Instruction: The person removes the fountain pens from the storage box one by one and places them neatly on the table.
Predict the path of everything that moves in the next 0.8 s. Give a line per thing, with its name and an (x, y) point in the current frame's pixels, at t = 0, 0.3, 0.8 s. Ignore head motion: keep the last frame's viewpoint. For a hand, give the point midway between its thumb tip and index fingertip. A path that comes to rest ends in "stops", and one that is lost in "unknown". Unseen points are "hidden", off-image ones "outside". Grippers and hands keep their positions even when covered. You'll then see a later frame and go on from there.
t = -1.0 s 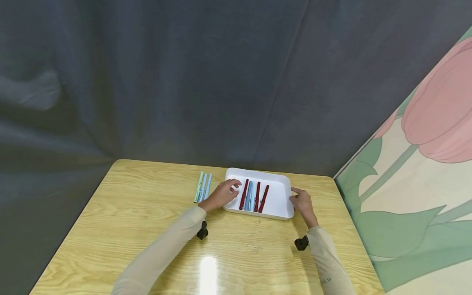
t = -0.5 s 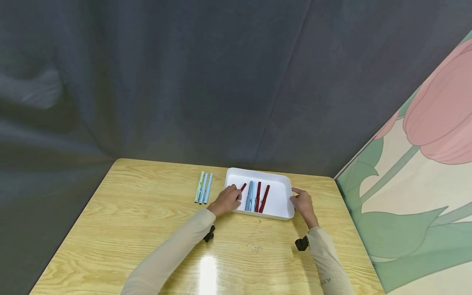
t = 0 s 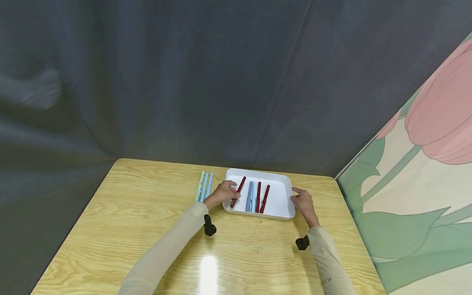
dark red fountain pen: (238, 192) (240, 188) (231, 183)
left hand: (244, 191) (246, 189) (238, 182)

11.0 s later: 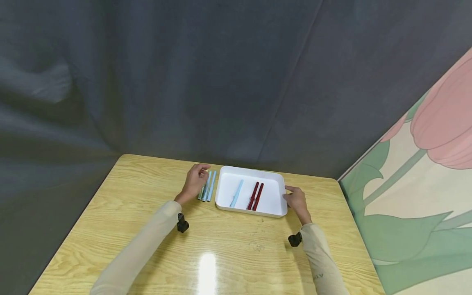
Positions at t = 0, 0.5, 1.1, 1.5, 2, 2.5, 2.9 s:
light blue fountain pen: (237, 193) (237, 193) (237, 193) (237, 192) (236, 191) (230, 187) (221, 184)
left hand: (214, 170) (238, 183) (243, 191) (242, 196) (240, 195) (235, 187) (226, 183)

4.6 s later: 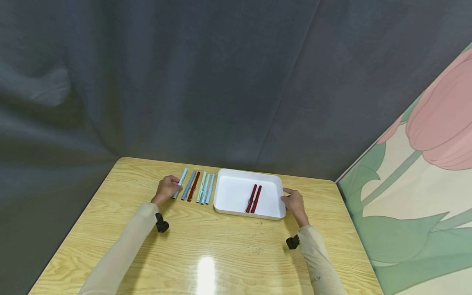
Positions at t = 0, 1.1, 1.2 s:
light blue fountain pen: (180, 184) (182, 180) (185, 175)
left hand: (186, 185) (190, 176) (194, 174)

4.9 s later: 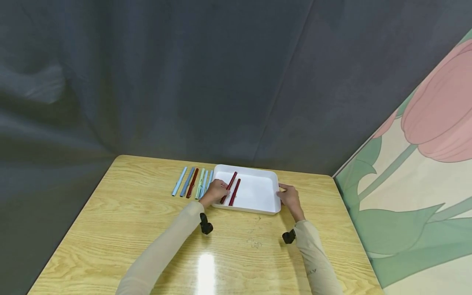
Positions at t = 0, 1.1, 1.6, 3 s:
dark red fountain pen: (229, 188) (223, 181) (210, 178) (171, 181)
left hand: (235, 191) (229, 182) (215, 177) (177, 181)

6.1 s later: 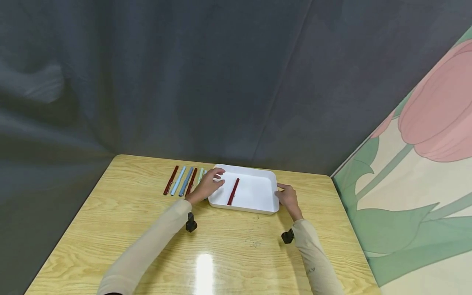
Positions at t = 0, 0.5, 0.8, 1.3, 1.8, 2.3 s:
left hand: (230, 176) (237, 185) (240, 192) (236, 196) (234, 198) (232, 188)

